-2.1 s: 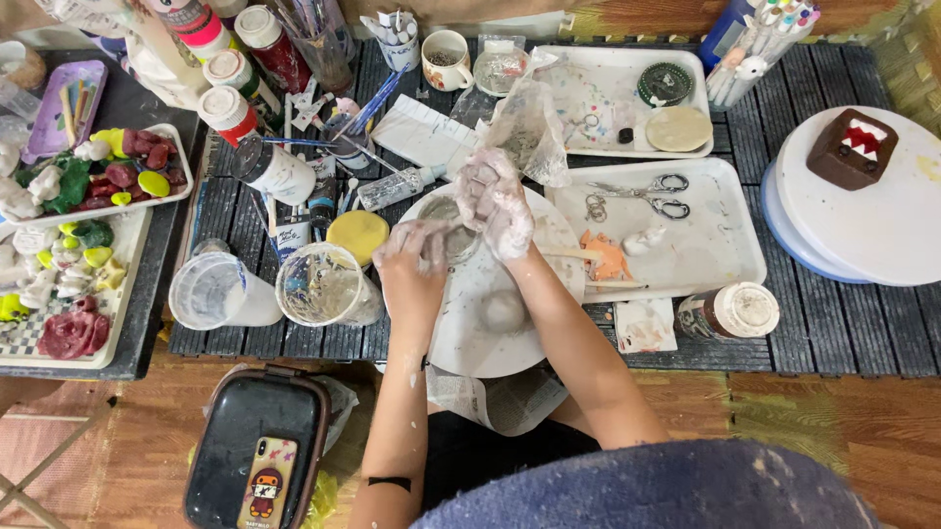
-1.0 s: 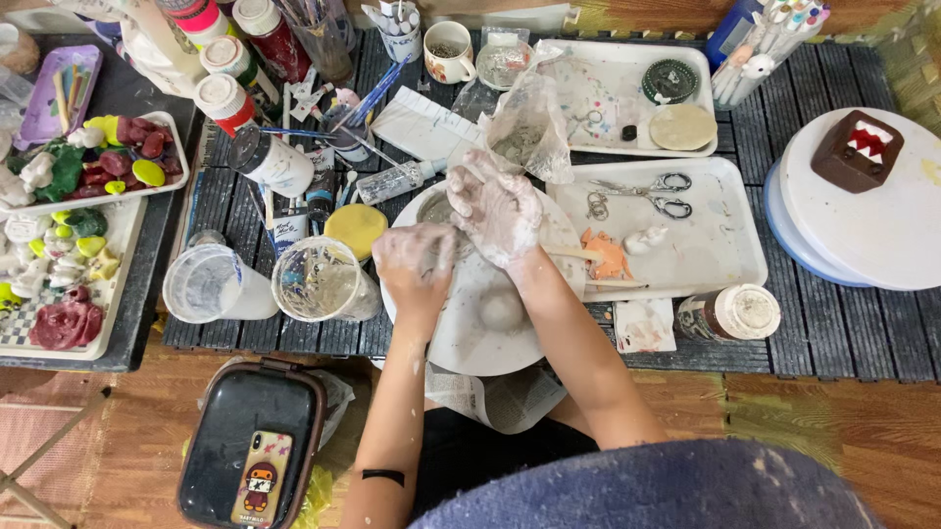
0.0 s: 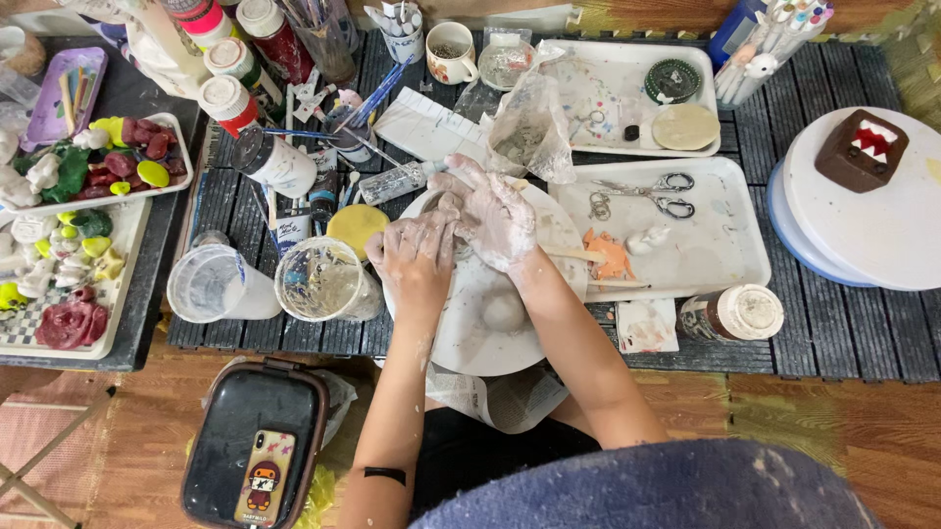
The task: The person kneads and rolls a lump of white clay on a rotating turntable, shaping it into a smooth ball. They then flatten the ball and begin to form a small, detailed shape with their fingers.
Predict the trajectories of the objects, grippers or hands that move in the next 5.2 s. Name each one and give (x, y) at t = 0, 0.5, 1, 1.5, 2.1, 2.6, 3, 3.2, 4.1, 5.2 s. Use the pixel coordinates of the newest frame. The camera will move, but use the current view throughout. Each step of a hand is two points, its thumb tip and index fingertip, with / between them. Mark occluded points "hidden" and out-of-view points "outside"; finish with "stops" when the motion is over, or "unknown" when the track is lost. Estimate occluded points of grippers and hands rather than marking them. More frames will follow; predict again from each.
left hand: (447, 231)/(445, 215) (442, 230)/(433, 223) (441, 234)/(434, 223) (439, 234)/(436, 218) (455, 231)/(449, 206) (456, 234)/(451, 227) (454, 239)/(445, 228) (446, 236)/(442, 225) (467, 243)/(464, 224) (449, 233)/(439, 232)
right hand: (500, 171)/(451, 159) (473, 200)/(463, 156) (466, 216)/(466, 158) (458, 214)/(461, 160) (497, 175)/(470, 153) (485, 177)/(463, 159) (485, 181)/(472, 169) (481, 189)/(474, 178) (504, 200)/(497, 218) (488, 198)/(485, 207)

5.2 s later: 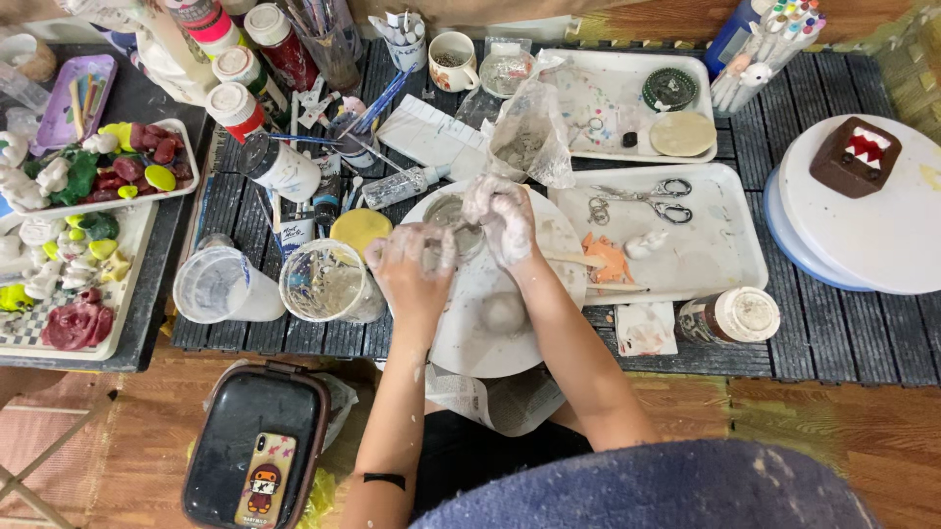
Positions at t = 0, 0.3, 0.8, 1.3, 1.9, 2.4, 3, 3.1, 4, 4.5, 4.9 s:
small piece of grey-white clay: hidden hidden (479, 204) (468, 201) (463, 205) (459, 207) (437, 206) (441, 205) (429, 228) (434, 215) (434, 222)
left hand: (451, 234)/(441, 233) (449, 238)/(443, 226) (480, 236)/(469, 205) (454, 231)/(450, 218) (455, 241)/(449, 231) (451, 233)/(443, 214) (430, 226)/(430, 208) (426, 224)/(430, 202) (394, 225)/(410, 206) (426, 226)/(425, 217) (434, 231)/(428, 223)
right hand: (489, 201)/(487, 210) (491, 192)/(491, 171) (504, 186)/(483, 171) (491, 197)/(474, 167) (488, 184)/(471, 172) (501, 190)/(481, 162) (517, 181)/(480, 154) (493, 185)/(476, 161) (443, 228)/(444, 215) (452, 214)/(454, 204) (447, 227)/(444, 213)

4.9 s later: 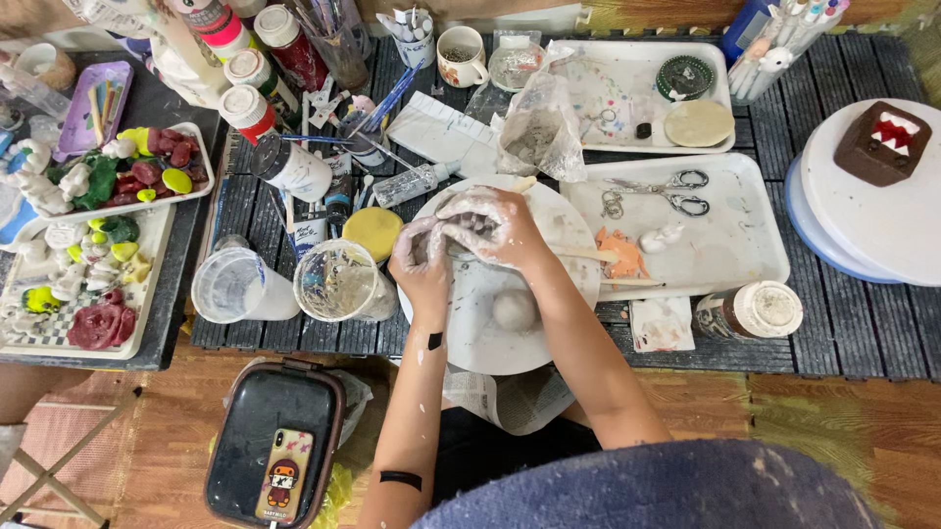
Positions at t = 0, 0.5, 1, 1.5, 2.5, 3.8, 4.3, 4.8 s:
small piece of grey-white clay: (438, 222) (443, 228) (453, 219) (440, 226) (439, 226) (452, 218) (459, 223) (443, 237)
left hand: (439, 231)/(433, 224) (445, 237)/(436, 230) (450, 234)/(445, 227) (439, 232)/(438, 230) (434, 232)/(441, 227) (449, 236)/(450, 210) (449, 246)/(451, 245) (442, 242)/(447, 243)
right hand: (451, 227)/(447, 213) (451, 230)/(452, 220) (465, 212)/(456, 206) (451, 235)/(445, 222) (451, 238)/(448, 226) (456, 236)/(458, 227) (471, 212)/(469, 205) (468, 219)/(459, 214)

